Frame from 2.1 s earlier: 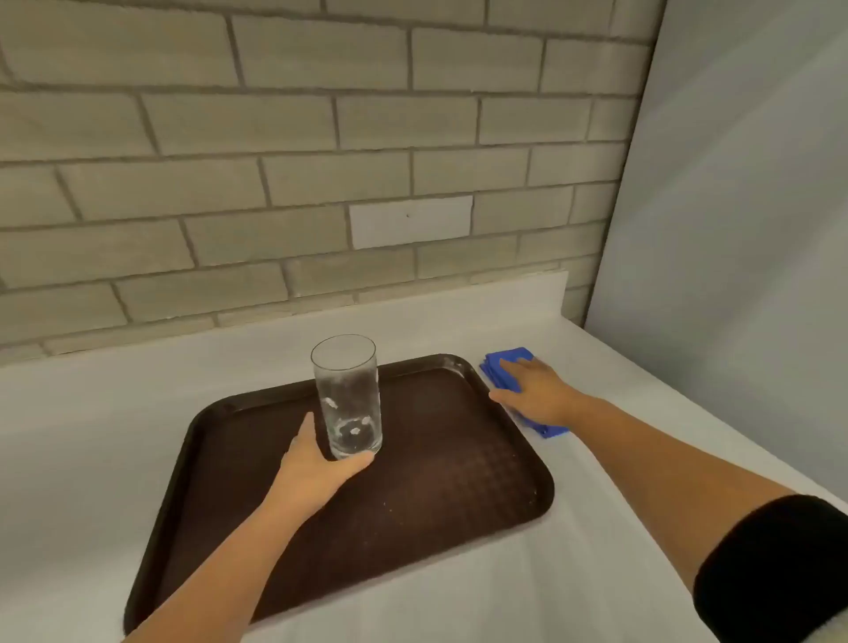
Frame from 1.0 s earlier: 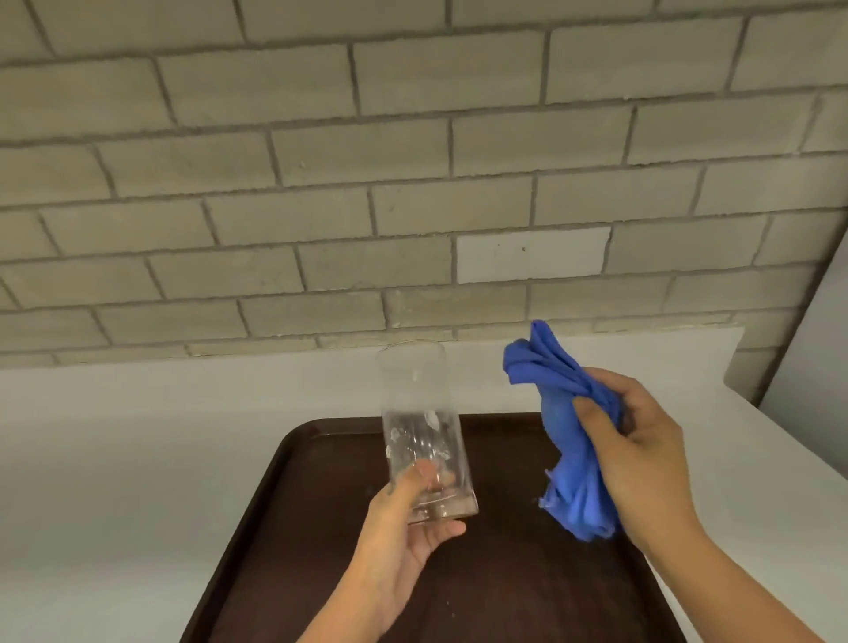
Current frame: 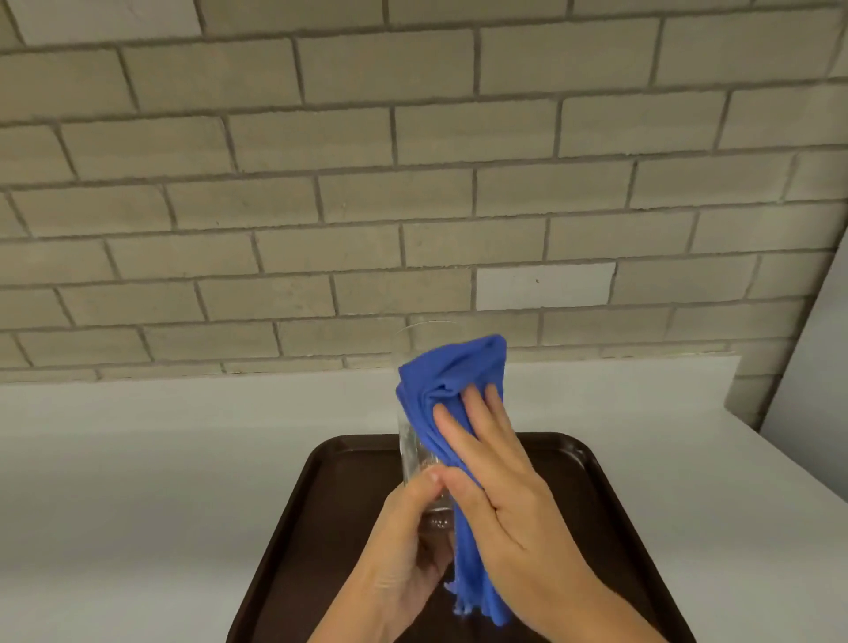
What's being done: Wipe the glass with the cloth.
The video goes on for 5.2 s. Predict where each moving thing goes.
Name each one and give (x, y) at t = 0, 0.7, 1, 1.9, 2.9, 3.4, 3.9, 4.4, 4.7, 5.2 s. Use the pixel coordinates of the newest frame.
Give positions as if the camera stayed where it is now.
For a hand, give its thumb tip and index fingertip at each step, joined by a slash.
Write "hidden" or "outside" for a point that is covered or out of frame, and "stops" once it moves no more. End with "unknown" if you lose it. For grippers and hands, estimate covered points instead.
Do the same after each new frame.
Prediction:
clear drinking glass: (431, 424) (434, 424) (447, 431) (491, 393) (407, 422) (405, 420) (405, 410) (460, 423) (492, 432) (428, 422)
blue cloth: (457, 431) (464, 445) (485, 407) (516, 448) (454, 440) (450, 442) (448, 445) (499, 441) (507, 458) (485, 429)
left hand: (471, 475)/(493, 458) (482, 477)/(492, 461) (475, 502)/(503, 487) (470, 411)/(451, 387) (470, 506)/(478, 455) (456, 508)/(472, 466) (435, 484)/(464, 457) (468, 455)/(498, 465) (519, 444)/(434, 376) (495, 463)/(417, 408)
right hand: (439, 471)/(429, 405) (445, 482)/(428, 430) (476, 351)/(488, 305) (533, 394)/(491, 396) (439, 447)/(442, 382) (428, 478)/(427, 420) (426, 478)/(426, 421) (516, 398)/(501, 359) (539, 416)/(496, 407) (478, 409)/(480, 369)

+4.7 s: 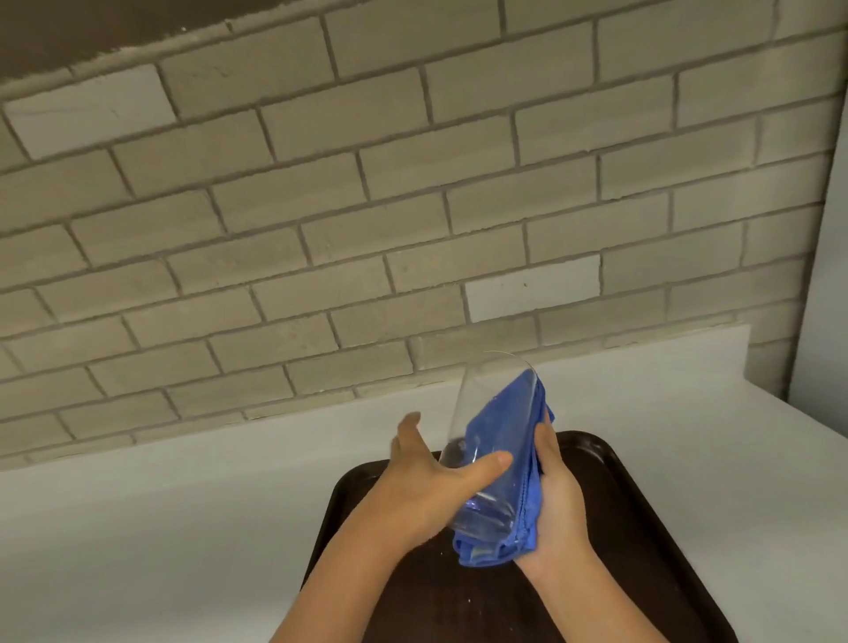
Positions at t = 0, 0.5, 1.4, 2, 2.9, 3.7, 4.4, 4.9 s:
clear drinking glass: (489, 444) (420, 445) (399, 472) (407, 446) (352, 448) (382, 456) (384, 425) (426, 464)
blue cloth: (507, 467) (463, 446) (404, 440) (440, 455) (399, 447) (427, 475) (405, 431) (464, 478)
left hand: (509, 453)/(428, 397) (479, 477)/(414, 431) (424, 509)/(453, 469) (435, 477)/(435, 444) (375, 493)/(387, 420) (401, 491)/(405, 441) (426, 435)/(417, 396) (439, 470)/(447, 442)
right hand: (531, 421)/(493, 418) (459, 427)/(453, 390) (400, 459)/(388, 400) (431, 466)/(441, 403) (393, 390)/(369, 385) (411, 473)/(428, 419) (405, 435)/(403, 368) (453, 414)/(426, 430)

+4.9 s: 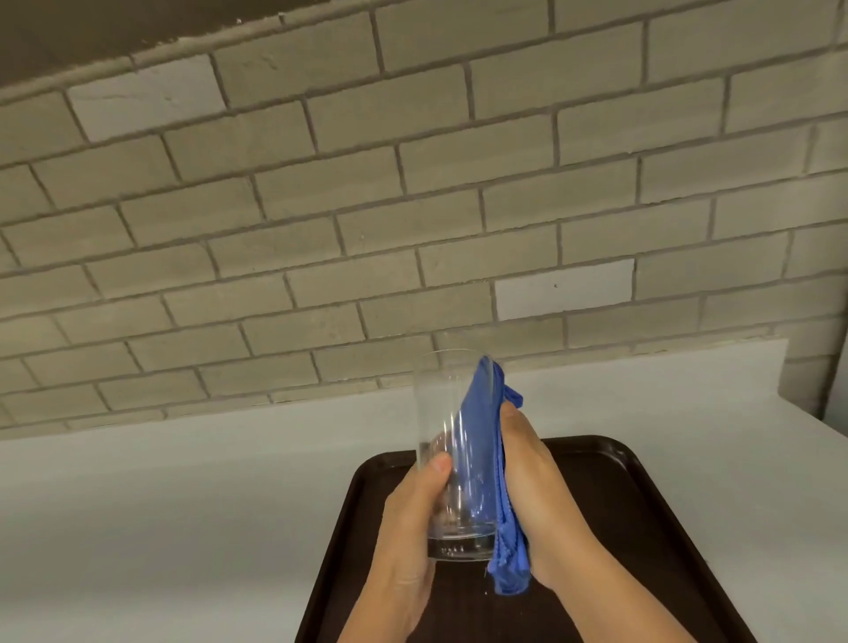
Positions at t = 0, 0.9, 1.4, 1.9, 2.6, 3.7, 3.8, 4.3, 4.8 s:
clear drinking glass: (458, 453) (430, 434) (440, 427) (405, 421) (396, 420) (398, 426) (399, 434) (435, 430) (442, 407)
blue cloth: (493, 471) (461, 402) (484, 472) (447, 451) (457, 502) (433, 468) (426, 443) (480, 515) (485, 410)
left hand: (474, 458)/(478, 434) (469, 475)/(442, 406) (478, 451)/(428, 396) (449, 428)/(417, 386) (424, 418)/(379, 386) (431, 448)/(409, 398) (446, 439)/(418, 398) (466, 436)/(415, 391) (470, 410)/(435, 377)
right hand: (485, 407)/(458, 422) (453, 355)/(461, 304) (481, 403)/(458, 386) (448, 416)/(453, 352) (449, 446)/(437, 416) (430, 454)/(434, 391) (427, 434)/(434, 369) (474, 448)/(457, 422) (470, 363)/(466, 321)

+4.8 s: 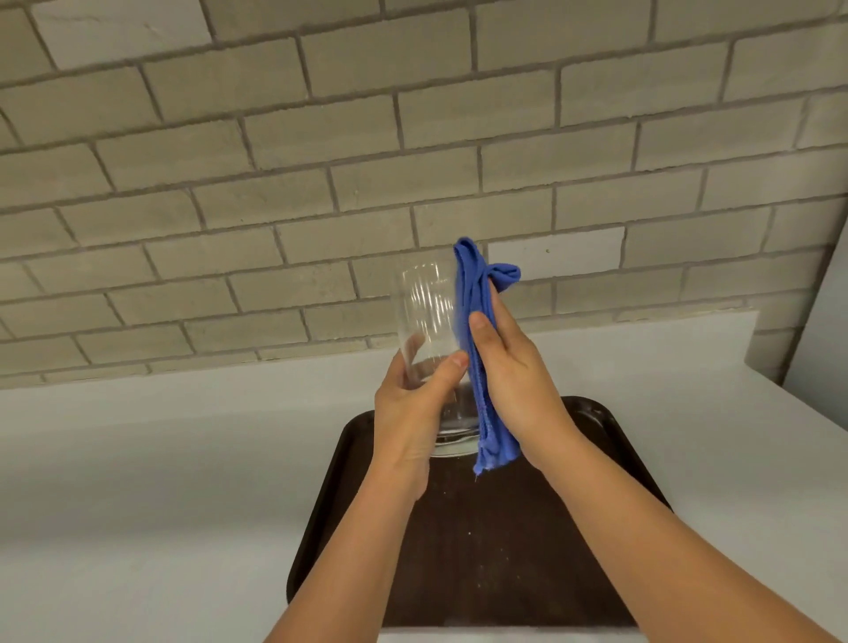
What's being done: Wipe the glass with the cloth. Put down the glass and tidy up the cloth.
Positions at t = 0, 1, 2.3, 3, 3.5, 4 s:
clear drinking glass: (439, 355) (428, 353) (471, 432) stops
blue cloth: (481, 358) (499, 423) (610, 408) (693, 399) (734, 492) (716, 488)
left hand: (466, 358)/(431, 329) (448, 350)/(403, 324) (512, 454)/(446, 406) (690, 328)/(703, 347) (703, 443)/(684, 416) (651, 422)/(655, 419)
right hand: (469, 312)/(465, 272) (504, 368)/(481, 376) (621, 361)/(616, 380) (732, 362)/(736, 342) (725, 422)/(724, 433) (689, 417)/(683, 413)

